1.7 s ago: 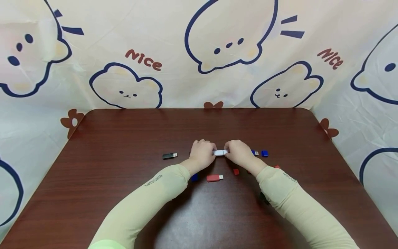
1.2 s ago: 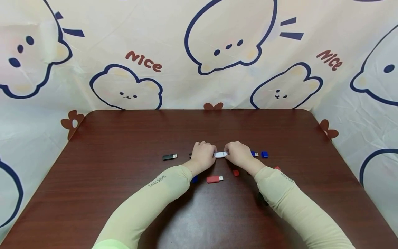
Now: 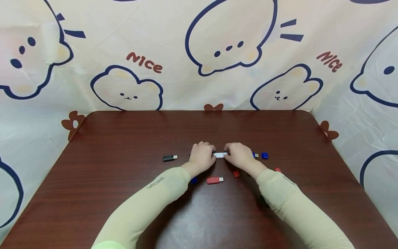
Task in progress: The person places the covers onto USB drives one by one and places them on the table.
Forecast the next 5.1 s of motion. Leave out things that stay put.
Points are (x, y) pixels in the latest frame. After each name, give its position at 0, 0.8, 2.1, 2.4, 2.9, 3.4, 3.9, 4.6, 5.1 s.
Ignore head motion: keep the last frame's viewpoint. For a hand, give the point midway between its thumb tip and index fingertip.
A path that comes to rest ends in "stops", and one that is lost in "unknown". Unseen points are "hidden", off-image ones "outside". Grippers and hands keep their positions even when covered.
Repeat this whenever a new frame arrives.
red USB drive: (214, 181) (214, 181) (216, 180) (217, 180) (217, 177) (218, 174) (222, 169) stops
red USB cap: (236, 174) (236, 174) (236, 174) (236, 175) (234, 172) (233, 170) (232, 168) (230, 168) (229, 168)
left hand: (211, 154) (207, 157) (212, 180) (212, 180) (212, 179) (215, 175) (219, 170) stops
right hand: (221, 153) (224, 156) (232, 173) (233, 175) (230, 173) (229, 172) (227, 170) stops

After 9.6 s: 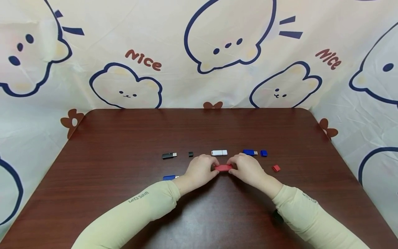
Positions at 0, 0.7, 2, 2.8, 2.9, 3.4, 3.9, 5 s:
left hand: (215, 169) (214, 169) (213, 171) (220, 164) (222, 162) (235, 154) (243, 154) (243, 154)
right hand: (224, 169) (223, 169) (225, 170) (236, 161) (241, 158) (257, 153) (259, 154) (261, 157)

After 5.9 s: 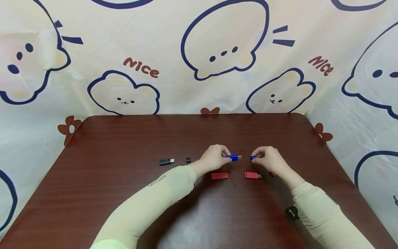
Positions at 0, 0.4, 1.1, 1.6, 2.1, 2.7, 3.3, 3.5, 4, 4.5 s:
blue USB drive: (233, 158) (226, 159) (222, 162) (223, 162) stops
blue USB cap: (253, 158) (248, 159) (242, 161) (240, 160) (238, 162) (236, 163) stops
left hand: (227, 159) (220, 160) (215, 162) (216, 163) (218, 164) (220, 165) stops
right hand: (248, 159) (244, 160) (238, 161) (235, 160) (234, 161) (233, 162) (230, 163) stops

